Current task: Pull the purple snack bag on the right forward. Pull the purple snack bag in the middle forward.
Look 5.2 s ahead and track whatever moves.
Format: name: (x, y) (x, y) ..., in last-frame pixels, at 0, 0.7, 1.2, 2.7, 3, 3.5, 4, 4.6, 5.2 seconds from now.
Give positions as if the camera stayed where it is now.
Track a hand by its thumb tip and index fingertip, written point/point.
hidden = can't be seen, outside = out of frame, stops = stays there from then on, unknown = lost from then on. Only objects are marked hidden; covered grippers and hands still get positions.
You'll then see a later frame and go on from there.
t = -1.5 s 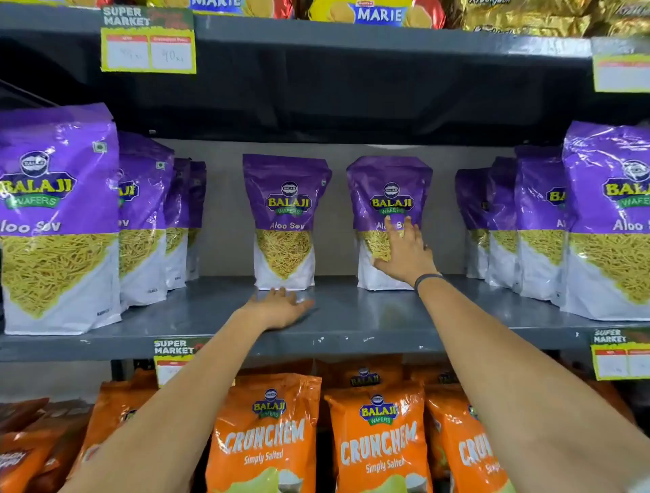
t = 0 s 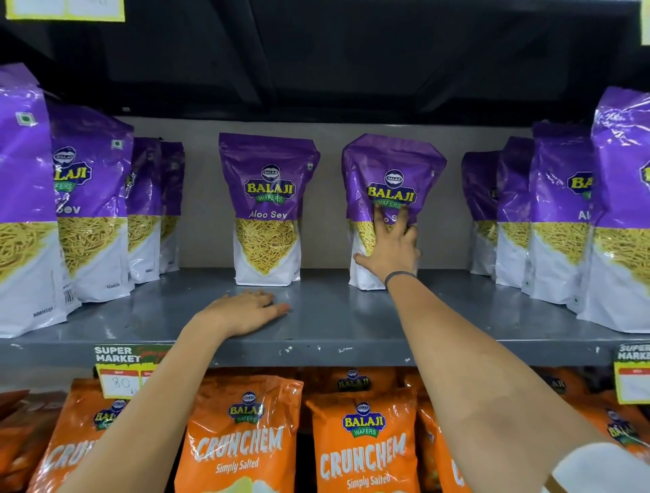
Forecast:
purple Balaji Aloo Sev bag: (389, 211) (401, 211) (415, 209) (429, 210) stops
left hand: (288, 305)/(276, 294) (288, 304)/(274, 296) (286, 304)/(274, 296) (286, 303)/(276, 300) (286, 303)/(274, 295) (288, 302)/(275, 291) (233, 285)/(225, 284) (187, 294)/(192, 297) (192, 294)/(197, 298)
right hand: (354, 257)/(378, 208) (360, 262)/(389, 205) (368, 266)/(400, 204) (384, 282)/(427, 230) (386, 283)/(429, 229) (386, 283)/(432, 230) (347, 247)/(348, 219) (230, 237)/(260, 200) (236, 253)/(260, 202)

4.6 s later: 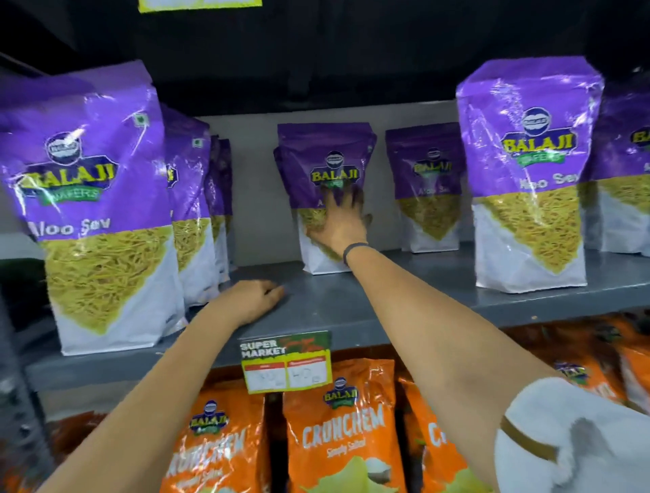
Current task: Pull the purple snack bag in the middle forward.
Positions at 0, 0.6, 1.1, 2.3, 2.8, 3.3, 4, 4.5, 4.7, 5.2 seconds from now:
purple Balaji Aloo Sev bag: (328, 197) (331, 196) (338, 195) (347, 190) (346, 189) (353, 187) (361, 185) (358, 188) (353, 187) (349, 189)
right hand: (304, 228)/(327, 187) (307, 244)/(326, 190) (313, 245)/(331, 189) (314, 256)/(340, 184) (314, 268)/(348, 202) (319, 271)/(353, 203) (319, 279)/(369, 198) (365, 280)/(392, 236) (335, 285)/(382, 221) (331, 276)/(374, 217)

